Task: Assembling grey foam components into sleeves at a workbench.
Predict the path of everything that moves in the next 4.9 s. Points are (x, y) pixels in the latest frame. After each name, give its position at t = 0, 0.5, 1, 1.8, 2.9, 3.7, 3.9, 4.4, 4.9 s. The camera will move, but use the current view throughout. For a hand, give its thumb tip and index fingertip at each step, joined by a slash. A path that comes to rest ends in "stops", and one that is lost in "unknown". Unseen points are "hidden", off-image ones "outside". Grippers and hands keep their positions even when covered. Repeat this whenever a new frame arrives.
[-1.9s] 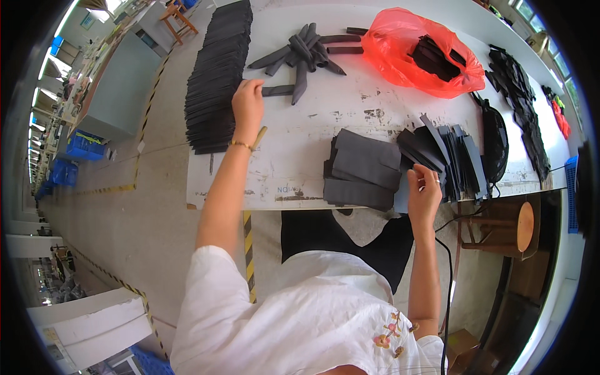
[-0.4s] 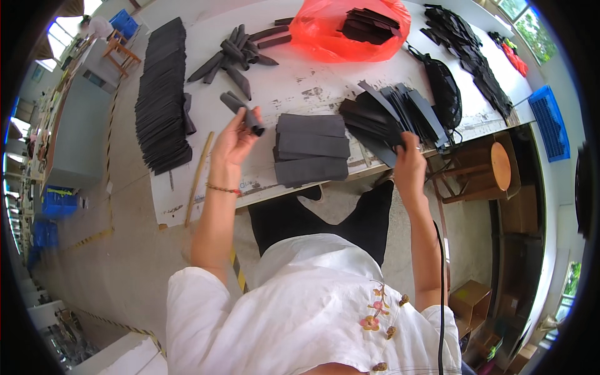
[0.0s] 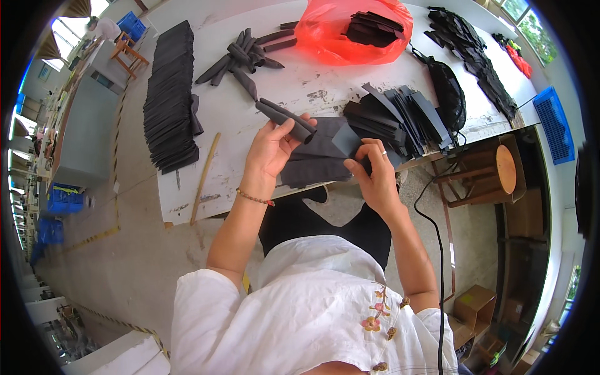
grey fabric sleeve: (286, 120) (293, 123) (300, 126) (287, 132) (298, 143) (299, 138) (294, 138) (309, 142) (312, 134)
flat dark foam strip: (350, 143) (329, 152) (336, 146) hidden hidden hidden hidden hidden hidden
left hand: (287, 117)/(292, 113) (297, 121)/(300, 118) (310, 128)/(308, 119) (317, 133)/(330, 131) (308, 125)/(317, 126) (310, 127)/(322, 122) (292, 121)/(309, 113) (270, 121)/(283, 113) (282, 128)/(290, 129)
right hand: (347, 164)/(360, 154) (340, 168)/(337, 148) (345, 158)/(340, 136) (328, 173)/(335, 159) (337, 178)/(341, 174) (334, 169)/(339, 161) (332, 153)/(338, 153) (351, 149)/(351, 145) (353, 165)/(350, 149)

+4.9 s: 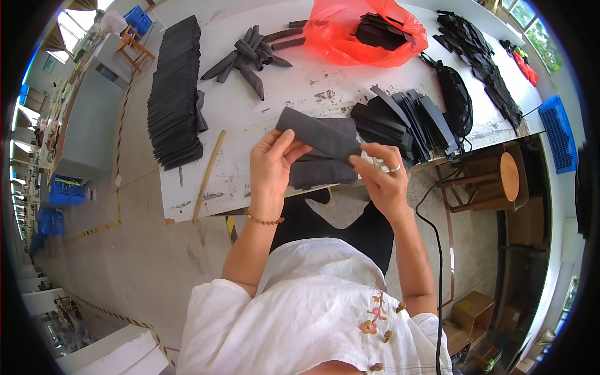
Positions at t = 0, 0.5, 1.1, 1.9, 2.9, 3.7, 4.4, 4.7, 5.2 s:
grey fabric sleeve: (319, 135) (324, 128) (322, 145) (331, 126) stops
grey fabric sleeve: (201, 111) (201, 111) (201, 111) (197, 97) (249, 115) (290, 116) (293, 125) (278, 133) (284, 135)
flat dark foam strip: hidden hidden hidden hidden (398, 108) (329, 148) (335, 141) hidden hidden
left hand: (289, 128)/(297, 129) (334, 157)/(337, 161) (330, 161)/(332, 164) (206, 108)/(205, 111) (250, 117)/(240, 112) (291, 121)/(294, 115) (309, 137)/(302, 118) (300, 129)/(315, 127) (320, 137)/(335, 132)
right hand: (360, 168)/(358, 151) (363, 152)/(355, 153) (355, 159)/(351, 162) (395, 114)/(398, 113) (403, 114)/(411, 104) (336, 165)/(337, 145) (342, 154)/(341, 137) (326, 176)/(330, 157) (330, 174)/(334, 159)

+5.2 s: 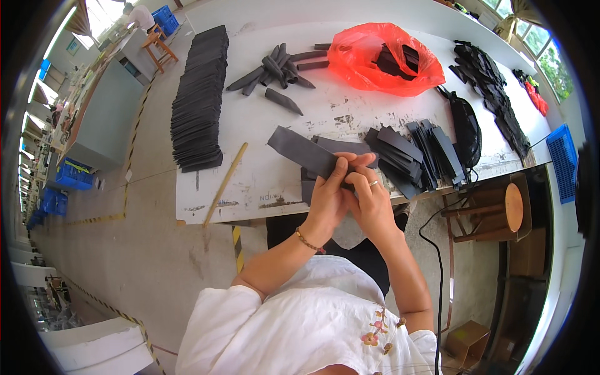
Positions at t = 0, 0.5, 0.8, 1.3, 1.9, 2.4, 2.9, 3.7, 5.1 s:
grey fabric sleeve: (307, 154) (311, 159) (311, 157) (312, 159) (332, 164) (328, 164) (337, 165) (335, 172) (339, 165)
left hand: (340, 159)/(354, 155) (323, 149)/(339, 143) (325, 148)/(342, 143) (321, 147)/(338, 142) (301, 146)/(311, 141) (297, 148)/(300, 145) (314, 154)/(323, 154) (304, 154)/(308, 157) (305, 153)/(312, 161)
right hand: (344, 194)/(350, 180) (351, 185)/(355, 181) (349, 185)/(354, 181) (347, 188)/(354, 182) (358, 175)/(363, 173) (359, 175)/(360, 178) (370, 187)/(367, 176) (368, 178)/(361, 181) (361, 182)/(364, 174)

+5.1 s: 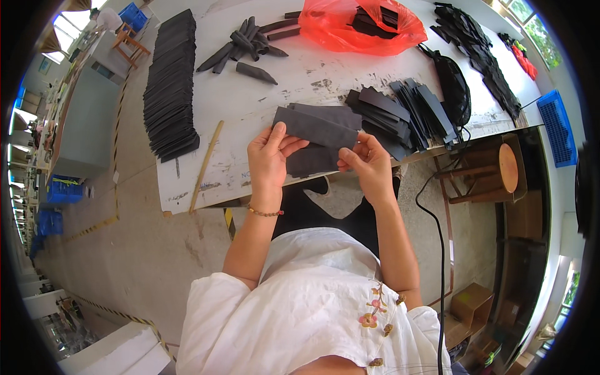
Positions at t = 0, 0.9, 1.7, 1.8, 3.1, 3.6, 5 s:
grey fabric sleeve: (316, 129) (294, 139) (314, 130) (314, 130) (314, 130) (314, 130) hidden
grey fabric sleeve: (256, 72) (256, 72) (256, 72) (256, 72) (278, 81) (276, 106) (280, 118)
flat dark foam strip: hidden hidden hidden hidden (354, 125) (338, 132) (329, 147)
left hand: (280, 122)/(289, 129) (286, 116)/(303, 110) (283, 111)/(277, 107) (270, 100)/(265, 100) (279, 96)/(279, 89) (286, 103)/(286, 95) (309, 112)/(323, 111)
right hand: (345, 147)/(347, 138) (326, 166)/(329, 150) (363, 142)/(374, 129) (371, 138)/(380, 128) (347, 140)/(364, 129) (342, 148)/(344, 122) (328, 155)/(335, 137)

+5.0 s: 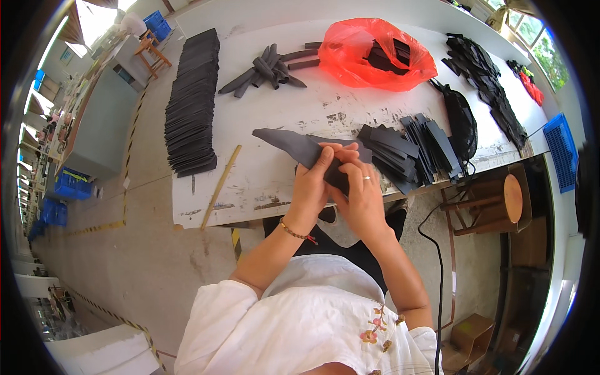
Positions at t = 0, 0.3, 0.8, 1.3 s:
right hand: (339, 187)/(347, 171) (342, 187)/(348, 174) (346, 186)/(352, 182) (343, 188)/(348, 184)

